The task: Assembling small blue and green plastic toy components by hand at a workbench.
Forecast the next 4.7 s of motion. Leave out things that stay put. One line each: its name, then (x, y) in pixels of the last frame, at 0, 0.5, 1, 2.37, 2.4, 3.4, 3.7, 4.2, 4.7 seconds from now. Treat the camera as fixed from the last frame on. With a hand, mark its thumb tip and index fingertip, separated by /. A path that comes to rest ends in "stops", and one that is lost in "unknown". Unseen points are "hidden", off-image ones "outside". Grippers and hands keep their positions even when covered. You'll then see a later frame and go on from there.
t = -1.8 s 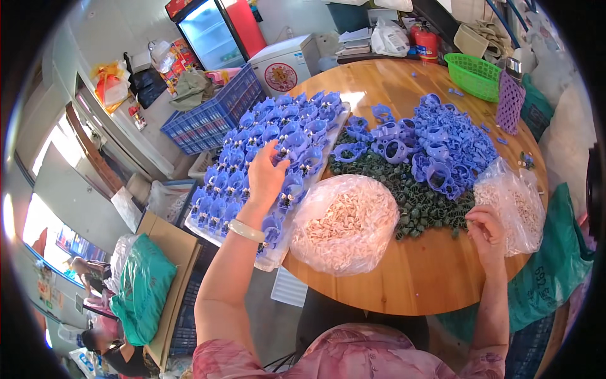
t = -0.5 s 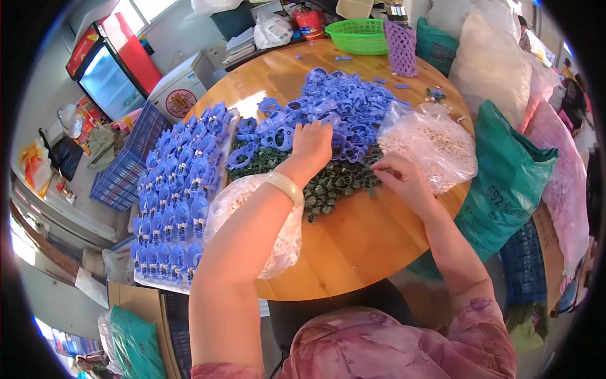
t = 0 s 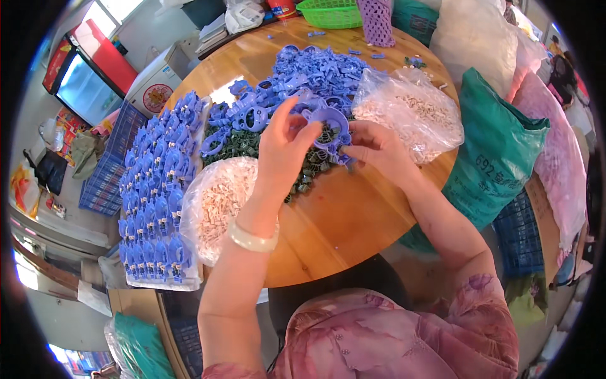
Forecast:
blue plastic toy shell: (329, 130) (306, 148) (309, 141) (322, 145) (322, 145) (333, 146) (323, 136) (321, 136) (336, 134)
small dark green plastic insert: hidden (349, 167) (349, 179) hidden hidden (334, 166) (325, 159) (326, 154) (335, 135)
left hand: (312, 124)/(306, 106) (287, 142)/(300, 132) (302, 154)/(303, 131) (318, 159)/(311, 129) (318, 159)/(312, 130) (318, 156)/(337, 142) (308, 151)/(328, 141) (310, 148)/(330, 143) (324, 141)/(345, 145)
right hand: (346, 152)/(343, 131) (354, 168)/(353, 158) (356, 184)/(354, 175) (343, 174)/(340, 169) (343, 176)/(339, 171) (344, 142)/(340, 126) (340, 173)/(338, 161) (335, 167)/(328, 151) (248, 210)/(246, 208)

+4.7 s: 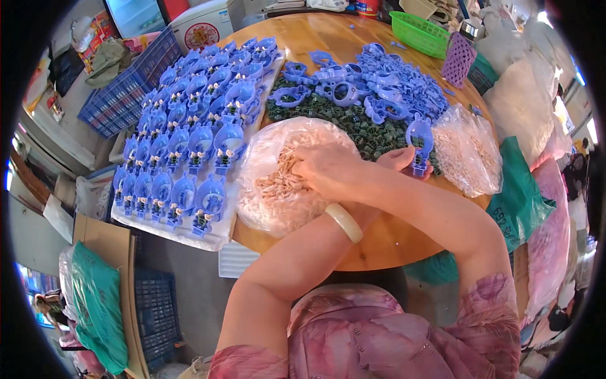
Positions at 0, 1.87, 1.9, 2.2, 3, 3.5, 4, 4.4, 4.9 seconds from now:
small dark green plastic insert: (418, 143) hidden hidden (428, 158) (432, 159) (434, 160) (436, 160) hidden hidden
left hand: (409, 144)/(421, 155) (418, 172)/(422, 141) (418, 172)/(422, 140) (423, 175)/(425, 138) (428, 177)/(428, 140) (429, 174)/(429, 135) (429, 178)/(429, 138) (429, 180)/(429, 140) (426, 178)/(424, 138)
right hand: (312, 178)/(310, 176) (439, 168)/(441, 162) (439, 169)/(441, 163) (438, 172)/(442, 166) (437, 172)/(440, 170) (443, 175)/(446, 170) (442, 175)/(445, 170) (434, 175)/(438, 170) (438, 172)/(441, 165)

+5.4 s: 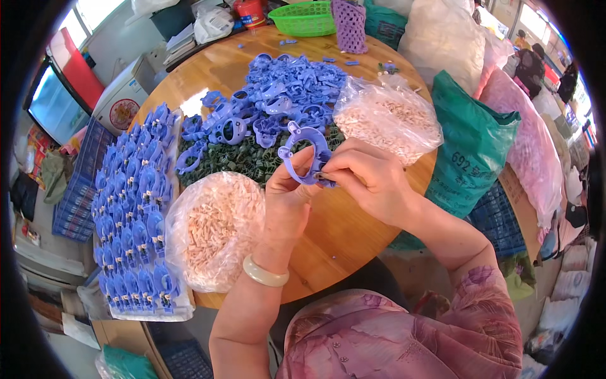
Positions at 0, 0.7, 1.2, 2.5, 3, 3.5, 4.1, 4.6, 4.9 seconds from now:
blue plastic toy shell: (307, 155) (293, 144) (290, 145) (303, 155) (309, 159) (311, 157) (326, 150) (330, 147) (324, 161)
small dark green plastic insert: hidden (309, 160) (306, 160) (321, 163) (325, 165) (326, 168) (326, 171) (320, 170) (317, 170)
small beige plastic peg: (319, 175) (300, 160) (297, 161) (317, 172) (322, 175) (324, 178) (317, 162) hidden hidden
small beige plastic peg: hidden hidden hidden (322, 152) (324, 155) (327, 160) (336, 163) hidden hidden
left hand: (319, 184)/(309, 147) (290, 165)/(300, 141) (287, 164)/(298, 141) (316, 183)/(303, 143) (322, 186)/(307, 145) (321, 185)/(314, 150) (299, 166)/(311, 156) (334, 192)/(343, 160) (317, 178)/(315, 155)
right hand: (332, 173)/(331, 167) (401, 119)/(398, 115) (399, 106)/(398, 103) (334, 155)/(340, 149) (334, 159)/(339, 155) (336, 165)/(338, 160) (345, 129)/(331, 128) (348, 132)/(339, 134) (338, 151)/(338, 144)

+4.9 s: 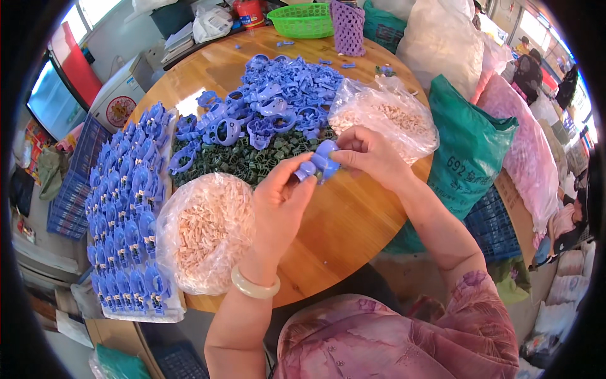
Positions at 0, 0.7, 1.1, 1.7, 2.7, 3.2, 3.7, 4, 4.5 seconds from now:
blue plastic toy shell: (319, 163) (313, 164) (311, 170) (310, 169) (310, 167) (316, 176) (321, 183) (321, 183) (283, 157)
small dark green plastic insert: (312, 172) (305, 171) (301, 176) (302, 173) (297, 171) (305, 175) (307, 180) (308, 180) (271, 161)
small blue plastic toy arm: hidden hidden hidden (310, 111) (330, 153) (311, 161) (308, 170) (312, 168) (271, 150)
left hand: (312, 181)/(310, 157) (297, 170)/(304, 151) (293, 173)/(301, 158) (293, 169)/(300, 158) (288, 167)/(295, 155) (294, 170)/(305, 160) (298, 174)/(310, 164) (299, 172)/(312, 165) (259, 159)/(265, 146)
right hand: (334, 153)/(334, 147) (324, 154)/(331, 151) (323, 130)/(326, 128) (315, 117)/(314, 113) (339, 161)/(331, 151) (321, 162)/(316, 155) (329, 165)/(316, 162) (322, 167)/(319, 163) (312, 132)/(306, 124)

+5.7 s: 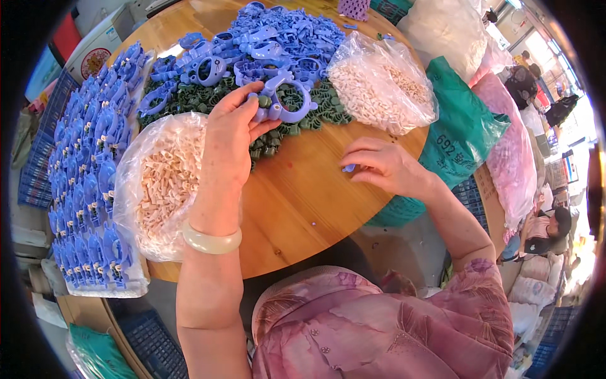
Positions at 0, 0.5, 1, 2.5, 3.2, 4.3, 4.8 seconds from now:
blue plastic toy shell: (283, 99) (302, 111) (297, 102) (299, 104) (300, 111) stops
small dark green plastic insert: (264, 100) (286, 116) (287, 112) (288, 114) (291, 118) stops
small blue plastic toy arm: (270, 87) (291, 102) hidden hidden hidden hidden hidden
small blue plastic toy arm: (348, 168) (322, 119) (308, 116) (317, 118) (300, 127) (306, 127) (306, 127)
left hand: (252, 96)/(264, 86) (275, 107)/(285, 96) (277, 108)/(281, 89) (275, 110)/(278, 95) (281, 113)/(284, 95) stops
right hand: (355, 176)/(348, 163) (330, 128)/(325, 111) (314, 125)/(312, 110) (319, 129)/(319, 113) (324, 134)/(312, 124) (328, 134)/(314, 119) (319, 134)/(315, 122)

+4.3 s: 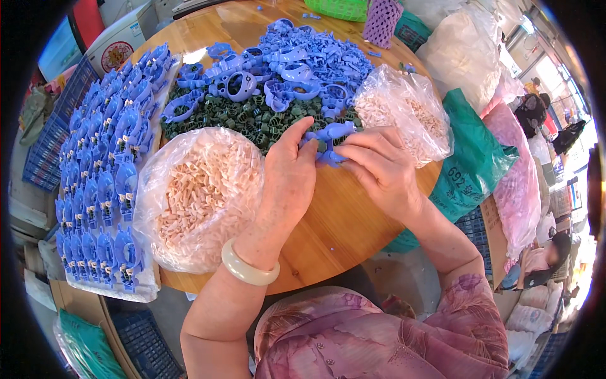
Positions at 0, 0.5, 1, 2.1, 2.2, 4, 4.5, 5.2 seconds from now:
blue plastic toy shell: (329, 140) (329, 142) (332, 138) (342, 139) (336, 140) (54, 185) (55, 184) (63, 177)
left hand: (309, 142)/(311, 123) (311, 142)/(310, 122) (310, 142)/(313, 119) (311, 160)/(319, 116) (303, 164)/(305, 117) (60, 191)/(44, 185) (62, 191)/(44, 185) (57, 182)/(57, 186)
right hand: (355, 165)/(345, 150) (346, 164)/(345, 153) (357, 163)/(347, 153) (375, 157)/(380, 134) (393, 182)/(400, 162) outside unknown

